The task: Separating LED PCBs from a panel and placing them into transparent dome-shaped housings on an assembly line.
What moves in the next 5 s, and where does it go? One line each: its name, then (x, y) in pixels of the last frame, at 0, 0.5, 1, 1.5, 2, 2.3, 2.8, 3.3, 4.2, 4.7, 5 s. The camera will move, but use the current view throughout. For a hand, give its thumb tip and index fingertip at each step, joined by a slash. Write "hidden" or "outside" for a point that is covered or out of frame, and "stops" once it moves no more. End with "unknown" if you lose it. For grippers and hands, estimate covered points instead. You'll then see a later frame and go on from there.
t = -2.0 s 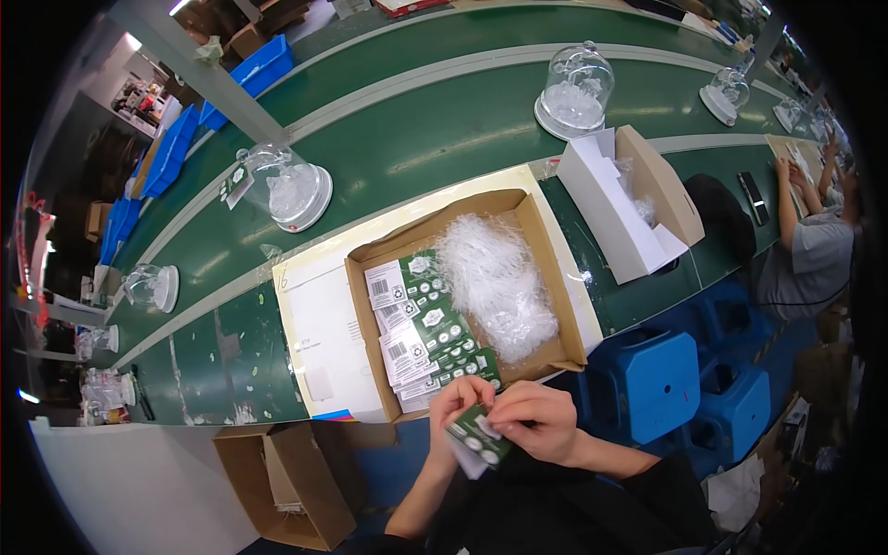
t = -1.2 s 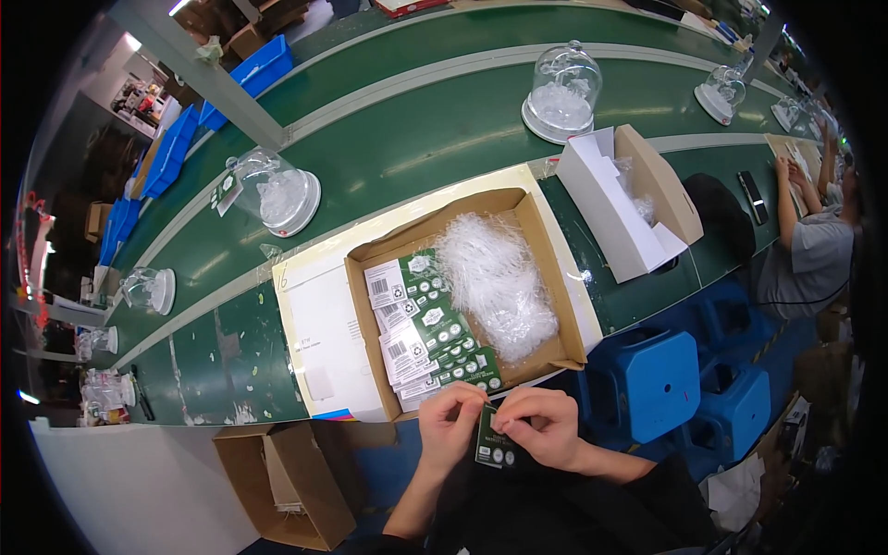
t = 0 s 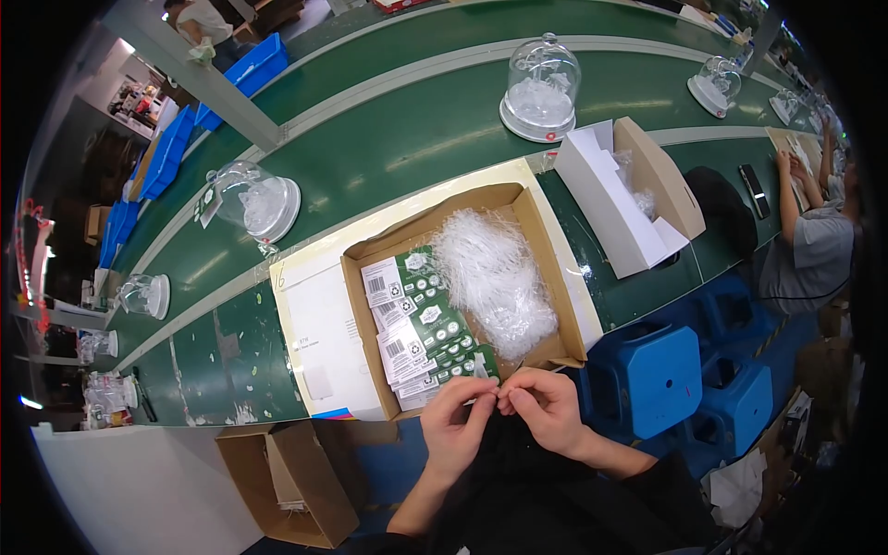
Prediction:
green and white hang tag: (499, 409) (500, 412) (499, 413) (499, 413) (499, 413) (499, 414) (496, 412) (499, 413) (481, 402) (479, 382) (486, 331)
right hand: (511, 391)/(501, 394) (505, 395)/(507, 386) (505, 394)/(506, 387) (506, 397)/(508, 390) (507, 394)/(509, 389) (505, 396)/(506, 390) (502, 396)/(502, 390) (503, 393)/(503, 387) (503, 379)/(507, 373) (508, 361)/(507, 355) (509, 297)/(513, 294)

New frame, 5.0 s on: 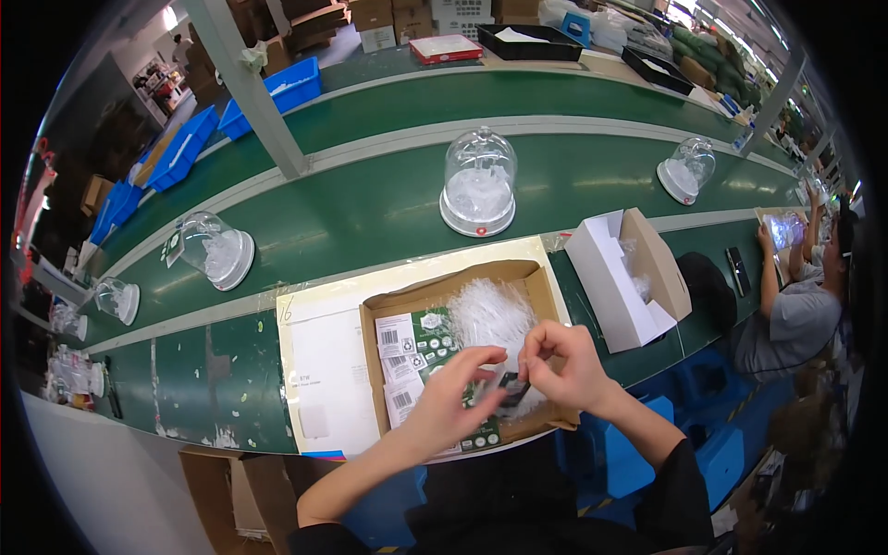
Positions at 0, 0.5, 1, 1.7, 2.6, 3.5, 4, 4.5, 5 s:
green and white hang tag: (513, 393) (459, 175) (439, 146) (429, 156) hidden (372, 191) stops
left hand: (498, 387)/(500, 349) (465, 183)/(465, 172) (454, 140)/(454, 132) (449, 157)/(443, 141) (449, 154)/(447, 149) (416, 220)/(396, 189) (445, 391)/(413, 355) (429, 400)/(425, 387) (399, 407)/(399, 399)
right hand: (525, 364)/(529, 361) (499, 176)/(502, 176) (474, 143)/(480, 145) (466, 158)/(473, 159) (457, 154)/(463, 159) (479, 218)/(478, 214) (481, 368)/(483, 348) (505, 352)/(501, 339) (555, 388)/(548, 388)

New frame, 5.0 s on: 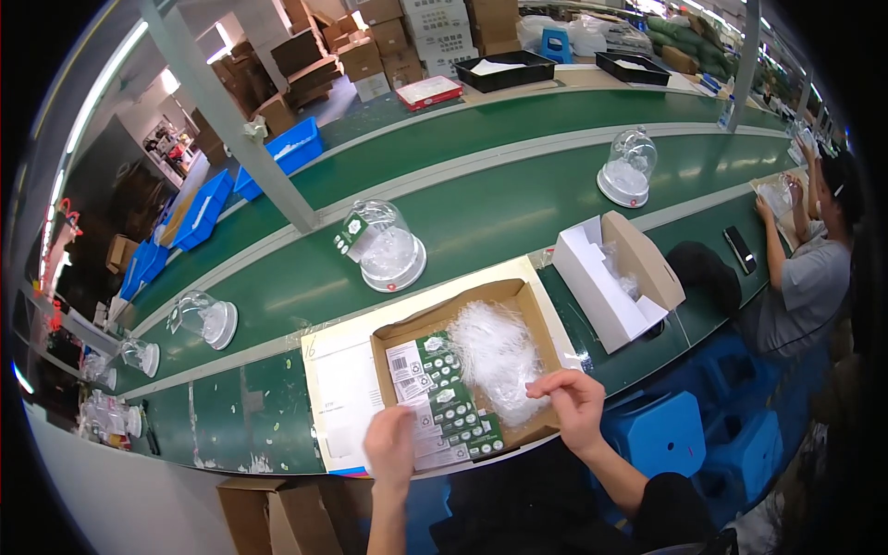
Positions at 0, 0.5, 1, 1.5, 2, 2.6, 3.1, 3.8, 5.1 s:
green and white hang tag: (411, 413) (475, 470) (496, 483) (491, 467) (485, 437) (479, 430) (481, 437) (482, 440) (485, 470)
left hand: (412, 421)/(411, 413) (482, 424)/(502, 418) (499, 441)/(513, 447) (492, 433)/(503, 426) (464, 420)/(461, 404) (454, 431)/(473, 412) (479, 442)/(484, 429) (482, 446)/(490, 428) (480, 453)/(486, 452)
right hand: (549, 389)/(541, 389) (563, 412)/(550, 429) (520, 425)/(509, 420) (520, 417)/(508, 419) (508, 441)/(500, 436) (500, 467)/(498, 461) (510, 436)/(499, 438) (510, 434)/(500, 444) (494, 457)/(498, 473)

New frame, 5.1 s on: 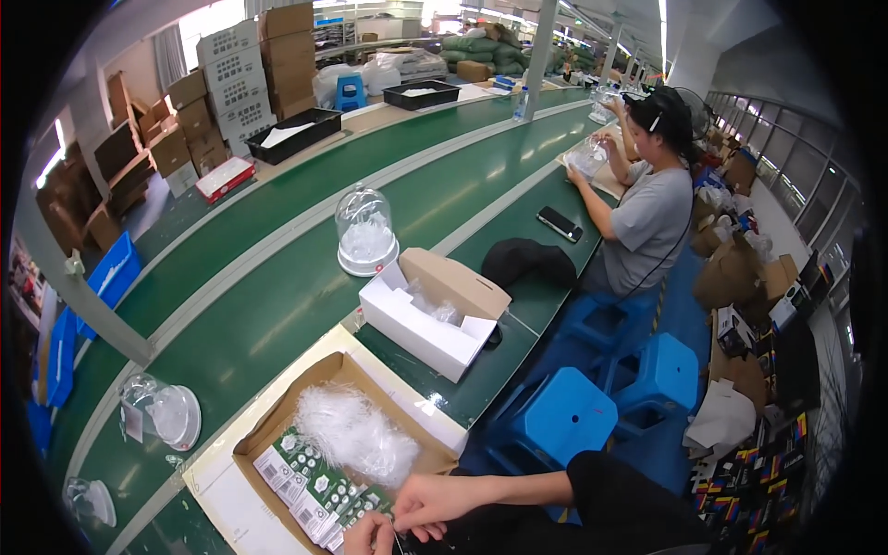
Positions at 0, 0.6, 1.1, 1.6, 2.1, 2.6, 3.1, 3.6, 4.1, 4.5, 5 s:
green and white hang tag: (395, 538) (386, 530) (379, 523) (386, 492) (393, 516) (402, 510) (396, 492) (400, 488) (399, 487) (408, 509) (408, 501)
left hand: (386, 524)/(392, 520) (402, 536)/(407, 537) (373, 523)/(378, 519) (367, 515)/(369, 506) (378, 513)/(374, 516) (391, 508)/(389, 502) stops
right hand: (396, 524)/(410, 534) (407, 535)/(424, 540) (390, 512)/(379, 520) (384, 518)/(384, 535) (394, 503)/(380, 499) (402, 491)/(396, 490) (402, 497)/(398, 493) (403, 498)/(400, 494) (400, 500)/(394, 493) stops

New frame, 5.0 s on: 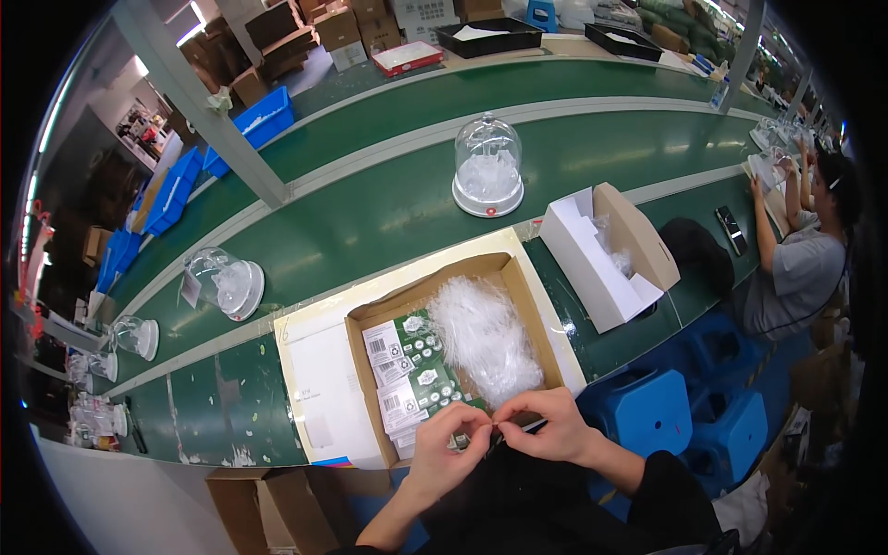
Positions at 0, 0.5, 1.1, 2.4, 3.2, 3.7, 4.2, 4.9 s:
green and white hang tag: (511, 430) (488, 406) (483, 349) (428, 142) (418, 140) (389, 159) (352, 186) (352, 186)
green and white hang tag: (416, 393) (416, 393) (416, 393) (416, 393) (416, 393) (416, 393) (416, 393) (407, 361)
left hand: (487, 429)/(485, 420) (491, 412)/(490, 383) (472, 363)/(484, 351) (436, 135)/(439, 130) (440, 151)/(438, 141) (431, 155)/(430, 144) (427, 309)/(410, 270) (415, 360)/(403, 333)
right hand: (501, 427)/(499, 417) (517, 386)/(509, 386) (515, 345)/(517, 337) (461, 138)/(463, 136) (446, 146)/(451, 148) (440, 151)/(443, 153) (495, 295)/(492, 284) (487, 326)/(490, 316)

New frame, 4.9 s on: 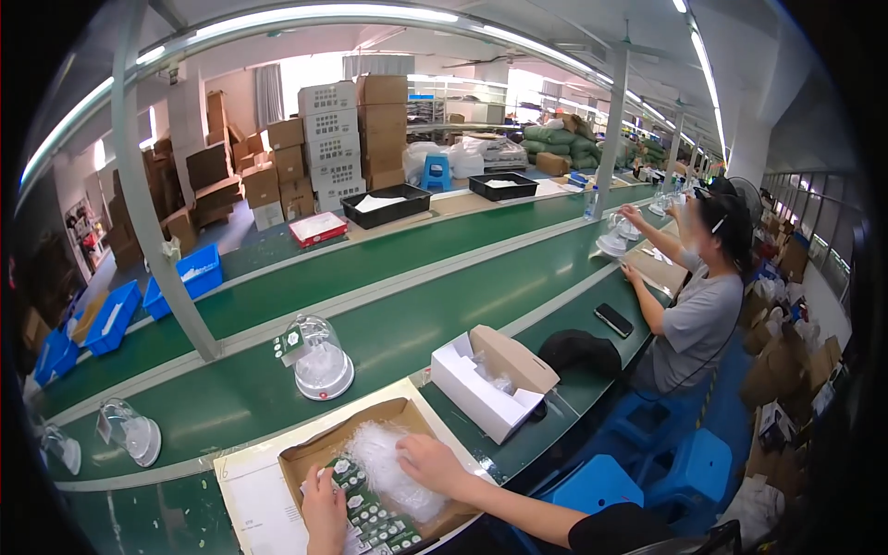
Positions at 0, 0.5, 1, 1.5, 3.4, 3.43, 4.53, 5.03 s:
green and white hang tag: (337, 493) (331, 484) (311, 457) (327, 466) (355, 440) (351, 439) (360, 448) (352, 456)
left hand: (345, 494)/(330, 472) (323, 479)/(314, 462) (312, 477)/(299, 460) (322, 479)/(318, 471) (352, 444)/(350, 432) (349, 443)/(346, 431) (361, 453)/(362, 447) (359, 451)/(359, 447)
right hand: (400, 457)/(402, 449) (395, 449)/(397, 446) (398, 448)/(397, 441) (393, 452)/(397, 448) (401, 441)/(402, 443) (391, 439)/(392, 442) (373, 421)/(370, 419) (363, 438)/(359, 431)

